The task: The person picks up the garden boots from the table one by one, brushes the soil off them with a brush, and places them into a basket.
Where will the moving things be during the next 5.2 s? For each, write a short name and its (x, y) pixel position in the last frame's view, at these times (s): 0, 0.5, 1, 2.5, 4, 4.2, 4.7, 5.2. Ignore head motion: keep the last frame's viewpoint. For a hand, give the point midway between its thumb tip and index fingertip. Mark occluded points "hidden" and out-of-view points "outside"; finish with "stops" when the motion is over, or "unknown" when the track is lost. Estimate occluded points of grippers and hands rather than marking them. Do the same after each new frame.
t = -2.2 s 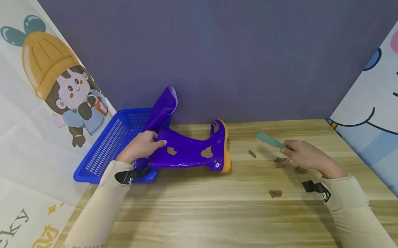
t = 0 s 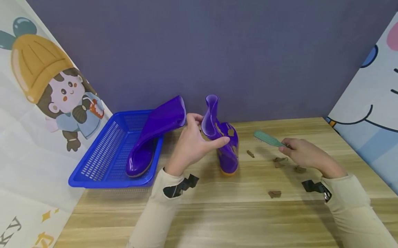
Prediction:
purple rubber boot: (222, 136) (218, 134) (215, 133) (218, 129) (218, 125) (218, 125) (216, 130) (215, 130)
green cleaning brush: (270, 140) (268, 140) (265, 141) (231, 118) (235, 117) (234, 118) (235, 119) (231, 124)
left hand: (216, 127) (209, 122) (208, 128) (209, 121) (211, 119) (211, 119) (208, 124) (208, 124)
right hand: (281, 150) (280, 150) (277, 151) (242, 133) (245, 134) (244, 135) (243, 139) (240, 141)

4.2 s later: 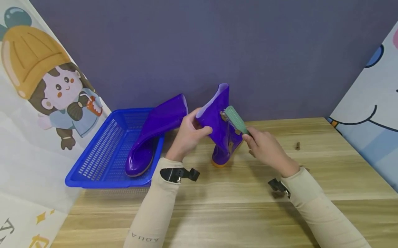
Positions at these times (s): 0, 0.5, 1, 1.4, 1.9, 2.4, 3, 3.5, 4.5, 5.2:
purple rubber boot: (220, 127) (216, 134) stops
green cleaning brush: (238, 121) (238, 123) (234, 128) (237, 132) (244, 126) (248, 125) (244, 141) (246, 143) (245, 142) (250, 137)
left hand: (213, 122) (210, 127) (210, 127) (209, 126) (209, 125) (208, 123) (207, 122) stops
right hand: (247, 139) (246, 144) (243, 146) (249, 149) (258, 144) (262, 144) (257, 153) (258, 154) (257, 153) (261, 149)

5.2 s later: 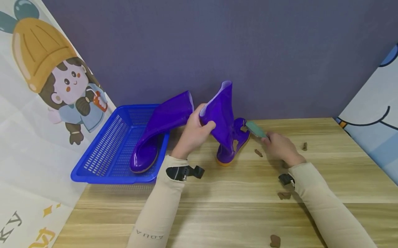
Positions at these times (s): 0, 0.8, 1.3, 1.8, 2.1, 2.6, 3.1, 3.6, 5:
green cleaning brush: (257, 130) (255, 131) (258, 129) (247, 137) (257, 132) (260, 127) (262, 132) (262, 128) (265, 131)
right hand: (268, 141) (266, 143) (271, 140) (260, 149) (268, 144) (272, 140) stops

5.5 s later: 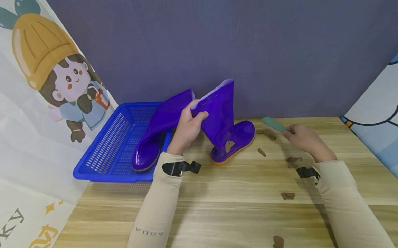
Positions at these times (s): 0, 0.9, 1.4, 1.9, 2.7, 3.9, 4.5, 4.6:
green cleaning brush: (276, 125) (248, 138) (246, 136) (253, 130) (242, 144) (257, 141) (244, 143) (244, 144)
left hand: (209, 107) (210, 108) (212, 109) (218, 111) (213, 110) stops
right hand: (286, 134) (267, 146) (262, 145) (267, 141) (257, 157) (271, 153) (258, 158) (260, 158)

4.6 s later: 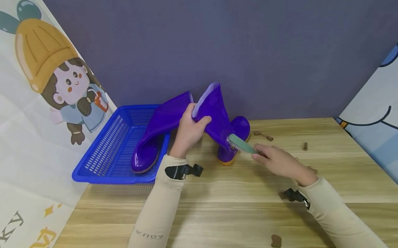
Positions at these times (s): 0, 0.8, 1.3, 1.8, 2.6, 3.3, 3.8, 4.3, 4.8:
purple rubber boot: (221, 126) (221, 126) (221, 126) (221, 127) (229, 110) (229, 105) (225, 109) stops
green cleaning brush: (243, 145) (249, 149) (252, 150) (246, 141) (253, 128) (252, 114) (248, 128) (252, 123) (250, 120)
left hand: (208, 112) (209, 113) (208, 113) (209, 112) (217, 98) (216, 95) (212, 98) stops
right hand: (258, 159) (266, 161) (270, 162) (263, 154) (269, 138) (266, 124) (264, 136) (265, 131) (263, 129)

